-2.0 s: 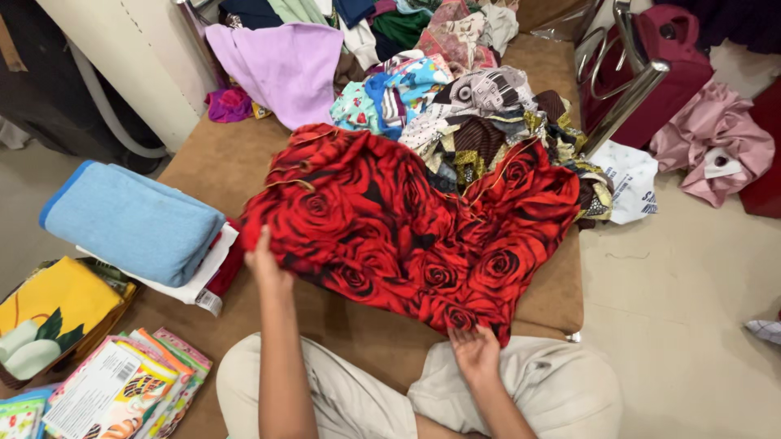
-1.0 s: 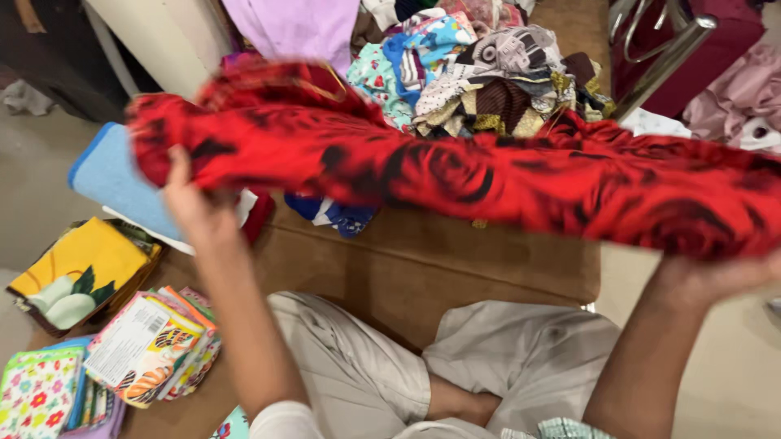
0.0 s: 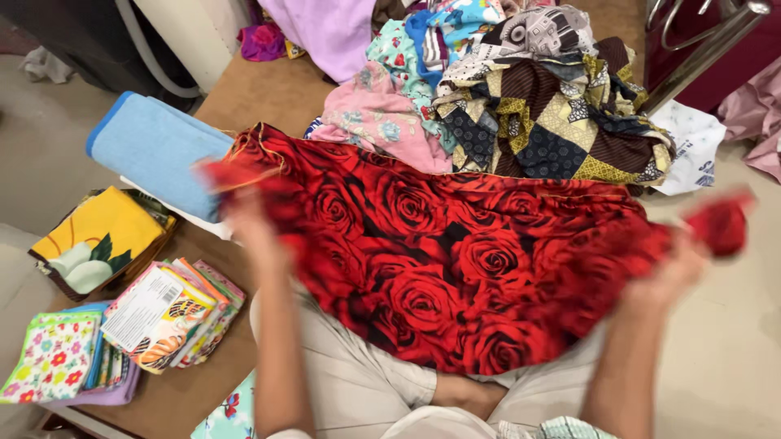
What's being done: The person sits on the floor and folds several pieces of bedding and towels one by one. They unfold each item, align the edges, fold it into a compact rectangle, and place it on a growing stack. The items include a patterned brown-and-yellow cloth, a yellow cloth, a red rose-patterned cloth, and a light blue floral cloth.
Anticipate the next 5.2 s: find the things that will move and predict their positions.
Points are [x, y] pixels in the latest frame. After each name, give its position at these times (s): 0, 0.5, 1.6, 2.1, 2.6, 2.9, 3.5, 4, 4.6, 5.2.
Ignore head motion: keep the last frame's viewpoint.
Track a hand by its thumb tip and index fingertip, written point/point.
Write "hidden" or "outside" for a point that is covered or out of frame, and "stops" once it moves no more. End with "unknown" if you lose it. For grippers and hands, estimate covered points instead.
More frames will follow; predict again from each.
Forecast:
red rose-patterned cloth: [445, 262] [434, 227] [495, 177] [532, 197] [509, 64] [457, 235] [452, 247] [447, 237] [446, 235] [440, 232]
left hand: [252, 194]/[254, 186] [422, 224]/[423, 227] [420, 273]/[399, 245] [318, 184]/[333, 172] unknown
right hand: [667, 228]/[673, 231] [439, 251]/[442, 222] [622, 89]/[638, 76] [726, 86]/[745, 72] [714, 69]/[722, 61] [650, 328]/[646, 316] [592, 224]/[600, 212] [453, 255]/[458, 232] [428, 226]/[426, 212] [503, 205]/[515, 184]

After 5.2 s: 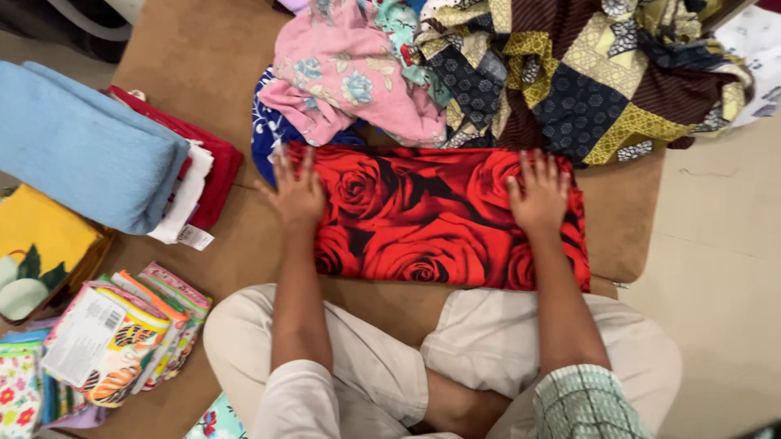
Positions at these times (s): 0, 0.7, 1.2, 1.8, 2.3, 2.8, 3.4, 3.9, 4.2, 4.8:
red rose-patterned cloth: [433, 217] [442, 223] [435, 216] [438, 213] [409, 284] [432, 284] [438, 245] [438, 243] [432, 246] [436, 251]
left hand: [320, 174]/[313, 147] [383, 227]/[370, 203] [326, 215]/[300, 195] [382, 214]/[364, 190] [325, 228]/[331, 201] [383, 237]/[421, 248] [405, 226]/[391, 201] [415, 221]/[403, 194] [415, 222]/[403, 197] [430, 231]/[401, 202]
right hand: [509, 179]/[523, 151] [452, 247]/[465, 218] [539, 224]/[585, 218] [535, 158]/[529, 132] outside/[392, 371] [459, 353]/[438, 302] [414, 207]/[416, 184] [445, 203]/[457, 171] [459, 233]/[476, 198] [453, 242]/[477, 216]

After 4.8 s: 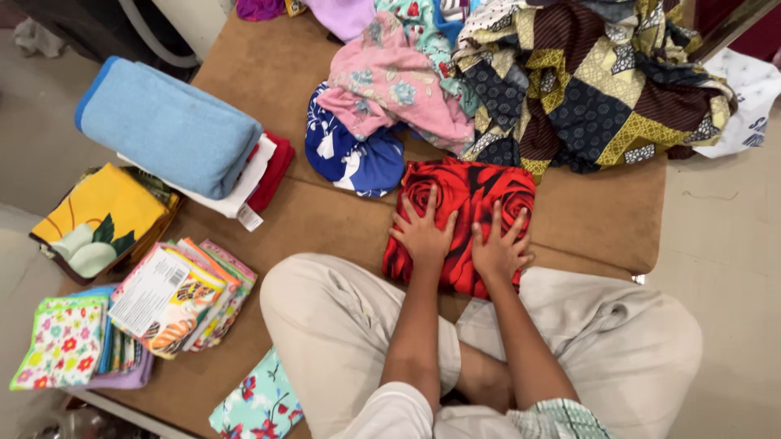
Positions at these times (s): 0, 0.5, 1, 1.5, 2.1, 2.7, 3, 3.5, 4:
red rose-patterned cloth: [461, 226] [463, 223] [337, 204] [338, 200] [338, 199] [319, 196] stops
pink floral cloth: [393, 85] [393, 85] [393, 85] [393, 85] [393, 85] [393, 85] [400, 69] [421, 112] [448, 194]
left hand: [456, 208]/[433, 179] [417, 174]/[384, 155] [338, 179]/[309, 144] [372, 208]/[352, 174] [397, 222]/[369, 181] [423, 174]/[426, 147] [418, 178]/[420, 149] [408, 176]/[393, 137] [415, 178]/[411, 149]
right hand: [476, 224]/[500, 201] [497, 212]/[495, 205] [380, 204]/[387, 192] [385, 207]/[395, 197] [388, 207]/[394, 200] [449, 147]/[448, 128] [454, 159]/[456, 146] [488, 188]/[502, 178] [469, 331]/[479, 326]

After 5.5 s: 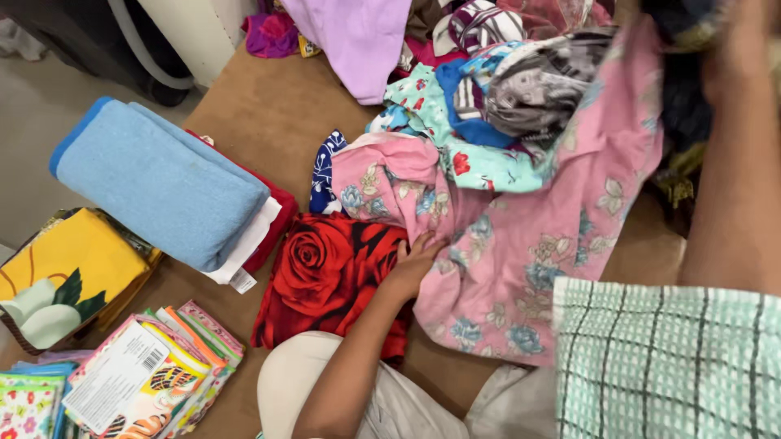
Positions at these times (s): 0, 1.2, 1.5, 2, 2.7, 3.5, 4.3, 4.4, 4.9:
light blue floral cloth: [458, 137] [459, 313] [452, 310] [428, 350] [550, 401] [445, 382] [442, 374] [454, 369] [442, 349]
brown-and-yellow patchwork cloth: [689, 61] outside stops
left hand: [419, 279]/[442, 253] [423, 266]/[426, 258] [367, 294]/[379, 297] [370, 359]/[388, 343] [416, 393]/[432, 370] [80, 337]/[105, 347] [401, 261]/[393, 259] [382, 244]/[393, 238] [346, 199]/[326, 197]
right hand: [637, 100]/[672, 73] outside [554, 395]/[548, 373] [691, 396]/[662, 393] [666, 359]/[680, 362] [727, 340]/[745, 335] [630, 356]/[644, 321] [681, 368]/[658, 329] [606, 340]/[595, 314]

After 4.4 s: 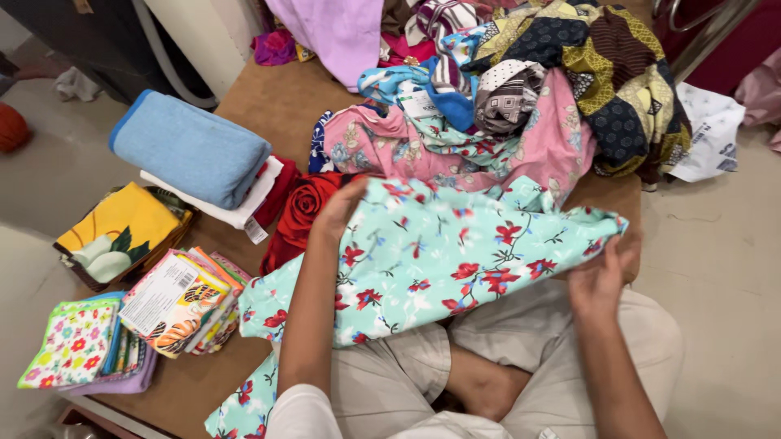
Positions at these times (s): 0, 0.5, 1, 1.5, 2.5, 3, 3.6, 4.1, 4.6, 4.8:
light blue floral cloth: [421, 256] [412, 242] [531, 51] [447, 235] [469, 283] [488, 249] [471, 282] [465, 274] [464, 208] [455, 274]
left hand: [367, 184]/[378, 185] [335, 144]/[319, 142] outside [307, 281]/[314, 256] [339, 330]/[343, 274] [327, 184]/[312, 167] [285, 320]/[298, 295] [324, 227]/[322, 185] [255, 212]/[241, 172] [288, 307]/[295, 288]
right hand: [599, 237]/[587, 218] [549, 236]/[543, 221] outside/[757, 3] [617, 302]/[607, 287] [660, 372]/[670, 372] [664, 235]/[670, 226] [687, 364]/[681, 349] [671, 283]/[671, 241] [739, 290]/[775, 248] [677, 361]/[680, 323]

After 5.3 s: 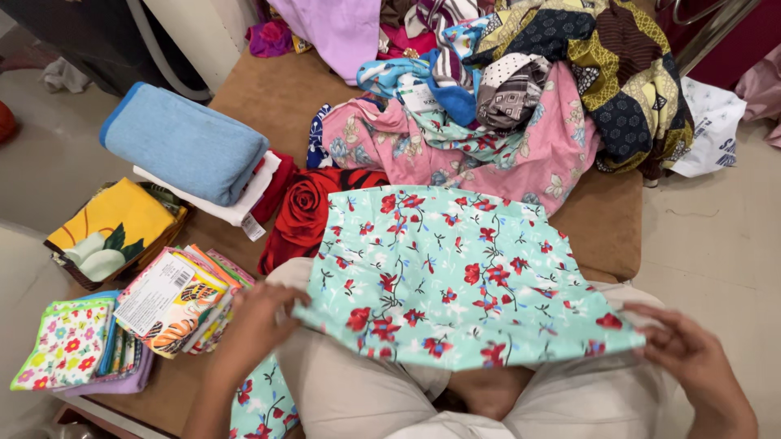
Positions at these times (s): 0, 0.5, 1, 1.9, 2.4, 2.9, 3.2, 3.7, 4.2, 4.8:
light blue floral cloth: [451, 278] [450, 234] [451, 237] [441, 232] [414, 228] [411, 228] [407, 228] [407, 227] [399, 228] [399, 228]
left hand: [298, 319]/[304, 300] [335, 176]/[331, 175] [432, 225]/[433, 199] [462, 282]/[465, 242] [476, 295]/[462, 245] [461, 289]/[442, 271] [405, 228]/[397, 220] [417, 208]/[412, 205] [452, 232]/[453, 227] [453, 235]/[454, 228]
right hand: [645, 346]/[640, 311] [573, 203]/[582, 190] [470, 232]/[470, 206] [529, 234]/[556, 235] [479, 221]/[491, 187] [490, 223]/[486, 212] [458, 205]/[462, 184] [479, 214]/[480, 209] [469, 230]/[467, 222] [462, 235]/[469, 220]

